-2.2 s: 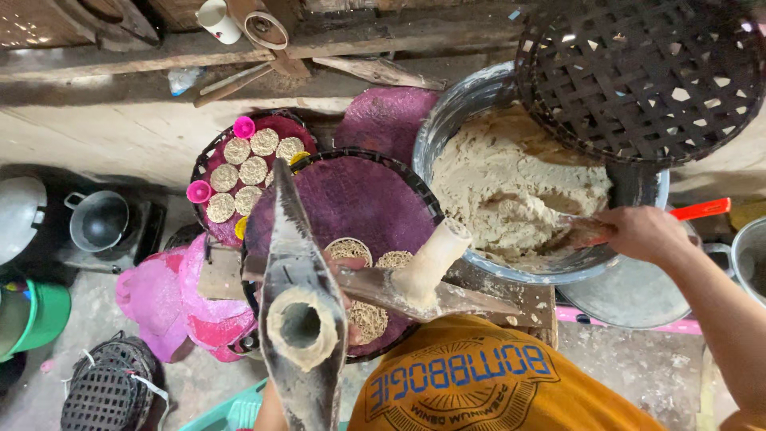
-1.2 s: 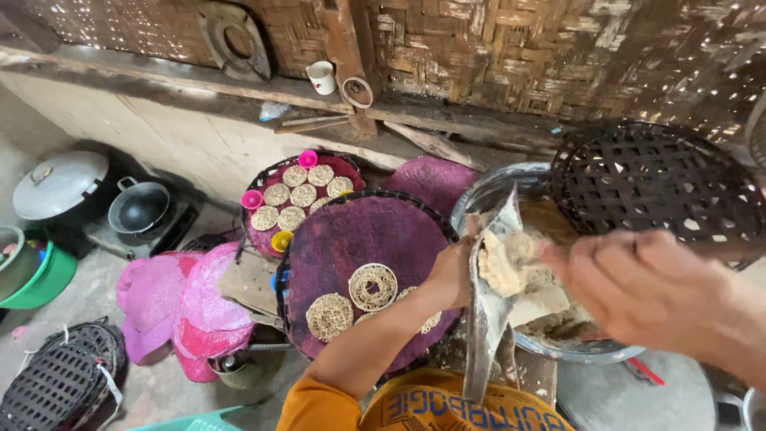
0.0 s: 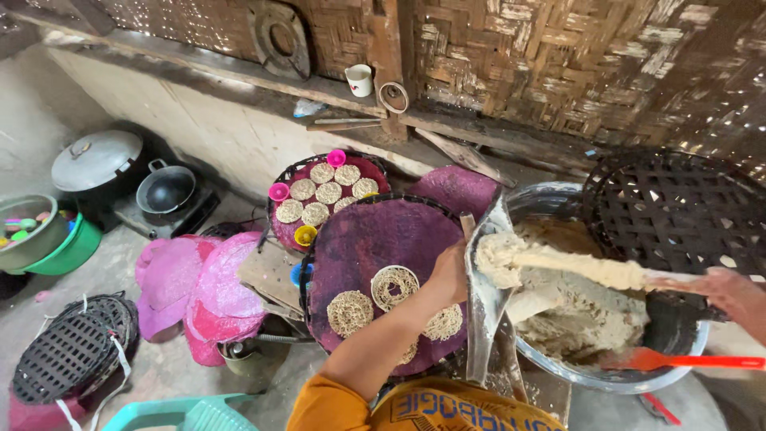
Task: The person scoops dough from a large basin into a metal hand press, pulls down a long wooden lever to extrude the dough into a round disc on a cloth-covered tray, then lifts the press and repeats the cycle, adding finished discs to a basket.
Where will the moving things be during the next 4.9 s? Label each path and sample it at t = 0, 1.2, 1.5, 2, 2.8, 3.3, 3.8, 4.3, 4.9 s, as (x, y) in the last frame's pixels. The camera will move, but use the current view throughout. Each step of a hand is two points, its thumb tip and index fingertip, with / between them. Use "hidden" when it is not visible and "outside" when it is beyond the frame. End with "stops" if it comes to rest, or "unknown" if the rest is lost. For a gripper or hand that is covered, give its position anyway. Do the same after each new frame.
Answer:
dough press barrel with wooden handles: (491, 275) (487, 274) (511, 298) (478, 252) (483, 234) (522, 237) (263, 300) (91, 399) (121, 391)
wooden press plunger: (521, 314) (523, 320) (541, 323) (519, 294) (528, 292) (549, 309) (395, 305) (188, 382) (235, 370)
wooden-handled dough spatula: (622, 277) (609, 275) (587, 279) (603, 249) (564, 295) (598, 317) (611, 364) stops
left hand: (499, 279)/(494, 251) (506, 279)/(510, 255) (511, 295)/(510, 263) (487, 252)/(480, 231) (489, 232)/(489, 218) (524, 233)/(517, 211) (310, 303)/(301, 286) (105, 409)/(123, 419) (140, 388)/(151, 392)
right hand: (675, 324)/(650, 279) (685, 294)/(678, 257) (639, 298)/(635, 269) (615, 280)/(606, 257) (602, 310)/(612, 292) (641, 343)/(648, 326) (541, 425)/(539, 407) (509, 388)/(518, 386) (489, 386)/(479, 370)

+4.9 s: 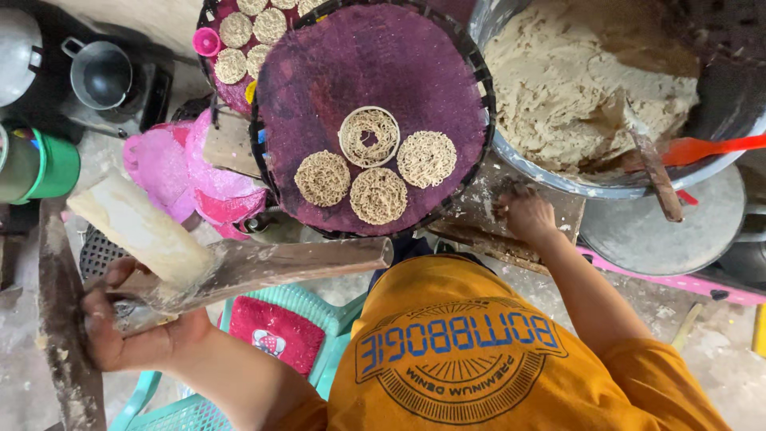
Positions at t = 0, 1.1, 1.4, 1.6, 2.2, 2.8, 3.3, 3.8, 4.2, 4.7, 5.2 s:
dough press barrel with wooden handles: (66, 323) (84, 333) (90, 330) (86, 332) (106, 312) (91, 263) (47, 235) (91, 171) (215, 147) (303, 126) (346, 112)
wooden press plunger: (203, 266) (217, 275) (226, 270) (225, 271) (239, 264) (228, 232) (190, 190) (250, 162) (361, 155) (327, 44) (348, 68)
left hand: (88, 315)/(108, 312) (111, 323)/(129, 332) (121, 318)/(129, 318) (118, 319)/(129, 322) (136, 302)/(146, 307) (127, 258)/(131, 262) (84, 214)/(88, 213) (146, 174)/(110, 122) (223, 139)/(193, 50) (334, 141)/(309, 101) (372, 133)/(350, 92)
right hand: (505, 212)/(493, 197) (520, 206)/(519, 199) (500, 213)/(505, 196) (500, 218)/(501, 199) (586, 233)/(565, 228) (562, 237)/(553, 228) (575, 254)/(570, 251) (555, 218)/(509, 197) (419, 159)/(341, 145) (402, 145)/(337, 33) (412, 155)/(383, 48)

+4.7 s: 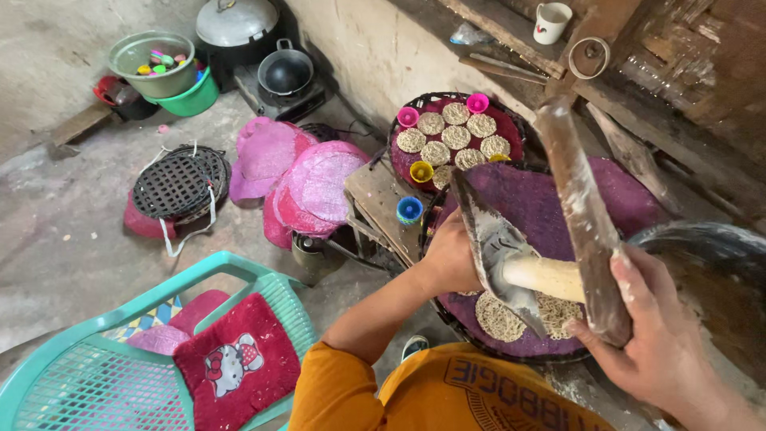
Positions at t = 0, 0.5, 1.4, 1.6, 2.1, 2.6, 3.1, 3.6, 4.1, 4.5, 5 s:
dough press barrel with wooden handles: (497, 254) (509, 256) (594, 279) (570, 260) (553, 255) (546, 269) (558, 273) (474, 215) (382, 280) (388, 276) (387, 274)
wooden press plunger: (584, 239) (557, 245) (678, 258) (627, 242) (598, 241) (585, 253) (605, 261) (518, 219) (334, 263) (343, 259) (340, 251)
white ring mold: (513, 274) (513, 274) (513, 274) (513, 274) (513, 274) (513, 274) (513, 274) (513, 274) (516, 272) (539, 257) (583, 280)
left hand: (509, 278)/(518, 246) (517, 283)/(523, 247) (587, 182)/(617, 93) (540, 124)/(567, 106) (499, 106)/(531, 109) (491, 127)/(519, 133) (497, 127)/(537, 132) (512, 234)/(506, 207) (403, 247)/(399, 248) (419, 258)/(408, 255) (429, 258)/(419, 246)
right hand: (576, 325)/(618, 251) (560, 329)/(599, 256) (746, 335)/(643, 316) (679, 299)/(608, 285) (642, 291)/(597, 283) (621, 301)/(586, 301) (638, 313)/(603, 305) (578, 249)/(549, 235) (536, 261)/(545, 265) (564, 252)/(572, 251) (604, 272)/(614, 275)

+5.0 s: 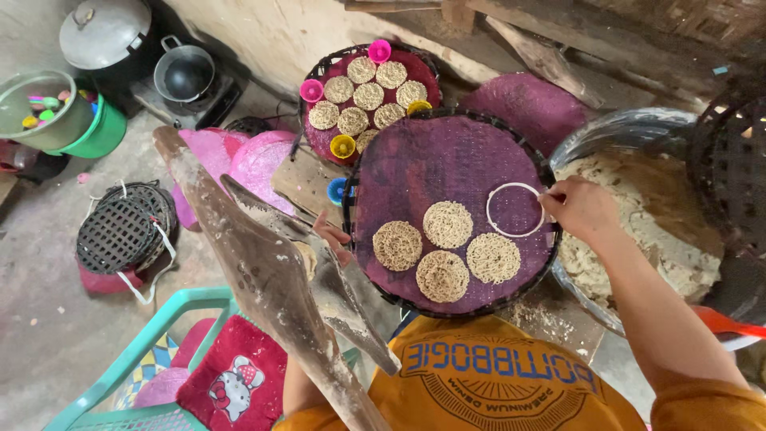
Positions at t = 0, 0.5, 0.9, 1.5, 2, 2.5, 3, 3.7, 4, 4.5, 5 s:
dough press barrel with wooden handles: (321, 273) (334, 271) (373, 291) (506, 216) (550, 249) (533, 253) (539, 233) (536, 243) (557, 205) (472, 220) (381, 235)
wooden press plunger: (263, 269) (278, 270) (307, 269) (564, 209) (610, 222) (571, 230) (578, 216) (565, 235) (591, 182) (368, 231) (348, 234)
white ring mold: (516, 210) (500, 256) (500, 256) (500, 256) (500, 256) (500, 256) (500, 256) (500, 256) (500, 256) (497, 254) (507, 202)
woven tray with purple cloth: (452, 212) (456, 211) (459, 200) (466, 201) stops
left hand: (359, 242)/(345, 234) (369, 251)/(354, 224) (375, 255)/(362, 226) (520, 247)/(508, 194) (472, 103)/(515, 67) (435, 112)/(481, 87) (451, 90)/(498, 71) (445, 106)/(500, 95) (519, 176)/(533, 148) (410, 221)/(394, 196) (394, 227)/(370, 204)
right hand: (534, 195)/(545, 194) (552, 178)/(559, 187) (561, 234)/(554, 239) (602, 295)/(540, 273) (673, 262)/(598, 285) (628, 263)/(594, 287) (636, 257)/(612, 277) (619, 276)/(607, 291) (621, 249)/(591, 246) (517, 237)/(528, 234) (532, 190)/(541, 188)

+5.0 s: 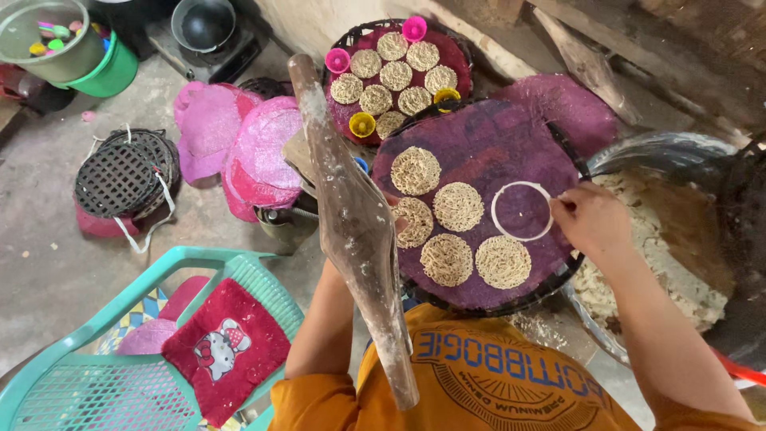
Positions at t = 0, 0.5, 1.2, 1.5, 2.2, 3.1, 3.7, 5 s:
dough press barrel with wooden handles: (389, 227) (389, 230) (422, 203) (436, 192) (514, 242) (513, 242) (658, 255) (424, 272)
wooden press plunger: (356, 221) (353, 225) (374, 234) (474, 222) (541, 235) (542, 238) outside (618, 288)
wooden-handled dough spatula: (675, 341) (675, 341) (675, 341) (675, 341) (675, 341) (675, 341) (675, 341) (668, 325)
white ring mold: (522, 211) (514, 210) (489, 249) stops
woven tray with purple cloth: (481, 206) (481, 206) (487, 202) (475, 223) stops
left hand: (403, 221)/(382, 194) (401, 221)/(381, 194) (411, 236)/(400, 199) (479, 245)/(466, 199) (437, 106)/(487, 99) (444, 104)/(499, 104) (631, 227)/(646, 207) (499, 291)/(481, 273)
right hand: (550, 203)/(559, 203) (543, 193)/(560, 193) (565, 269)/(552, 271) (558, 312)/(528, 305) (585, 257)/(567, 295) (593, 268)/(575, 301) (720, 238)/(760, 217) (669, 351)/(680, 350)

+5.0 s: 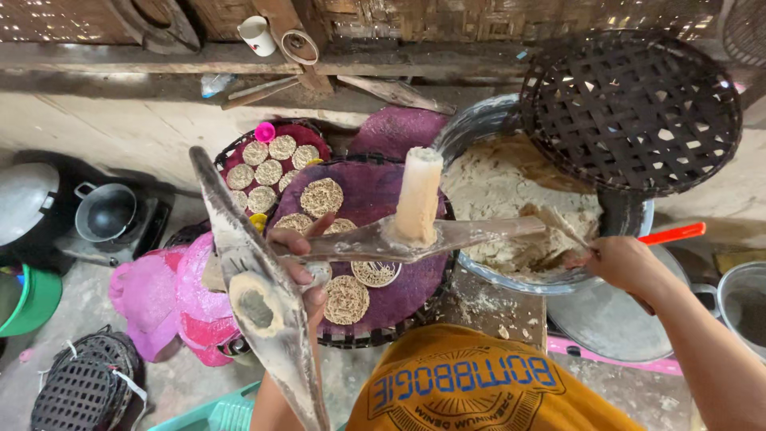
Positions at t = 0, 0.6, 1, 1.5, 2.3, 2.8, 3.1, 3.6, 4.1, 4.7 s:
dough press barrel with wooden handles: (257, 305) (222, 349) (245, 344) (434, 232) (479, 215) (485, 217) (493, 219) (443, 201) (486, 223) (427, 187)
wooden press plunger: (413, 233) (366, 255) (380, 262) (478, 259) (500, 260) (500, 251) (496, 251) (489, 252) (509, 252) (478, 238)
wooden-handled dough spatula: (574, 236) (520, 222) (495, 227) (584, 173) (520, 213) (579, 179) (531, 202) (560, 164) (548, 187) (580, 154)
left hand: (330, 286)/(310, 281) (291, 322)/(275, 321) (307, 314)/(291, 307) (417, 208)/(431, 210) (472, 214)/(464, 186) (478, 214)/(469, 188) (489, 219)/(479, 193) (446, 177)/(461, 167) (482, 222)/(477, 192) (447, 179)/(450, 157)
right hand: (574, 255)/(584, 249) (522, 227)/(515, 207) (495, 227)/(488, 220) (624, 200)/(606, 202) (600, 223)/(555, 201) (650, 178)/(642, 147) (591, 225)/(545, 192) (624, 172)/(623, 143) (602, 187)/(608, 169) (616, 196)/(599, 163)

